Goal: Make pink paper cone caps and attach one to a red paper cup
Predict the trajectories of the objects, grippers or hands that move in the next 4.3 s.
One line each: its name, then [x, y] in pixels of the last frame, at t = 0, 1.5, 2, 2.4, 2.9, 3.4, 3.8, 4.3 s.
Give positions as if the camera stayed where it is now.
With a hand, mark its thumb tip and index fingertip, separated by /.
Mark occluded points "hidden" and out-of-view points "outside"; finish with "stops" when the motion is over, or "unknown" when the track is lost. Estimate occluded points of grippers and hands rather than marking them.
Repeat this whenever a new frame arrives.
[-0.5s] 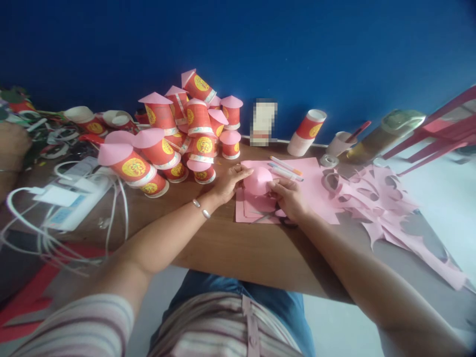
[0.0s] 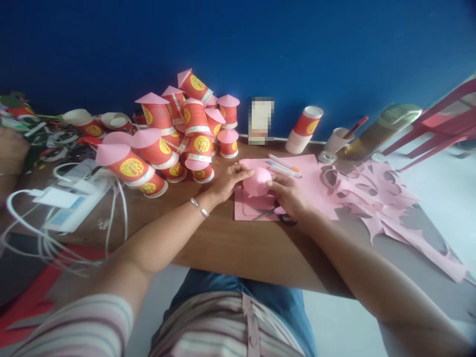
pink paper cone: [257, 181] [263, 176] [260, 173] [261, 175] [254, 173] [251, 167] stops
black-handled scissors: [274, 213] [274, 213] [274, 213] [274, 213] [274, 213] [274, 213] [274, 214] [296, 202]
left hand: [255, 172]/[246, 178] [256, 172]/[249, 176] [253, 168]/[246, 174] [251, 168]/[246, 175] [251, 170]/[253, 168] [249, 166]/[251, 162] [248, 168]/[251, 163] [245, 167]/[249, 158]
right hand: [265, 182]/[265, 185] [275, 173]/[275, 184] [274, 175]/[273, 183] [273, 178]/[274, 184] [272, 177]/[271, 181] [290, 218]/[279, 214] [285, 216]/[272, 211] [294, 205]/[284, 197]

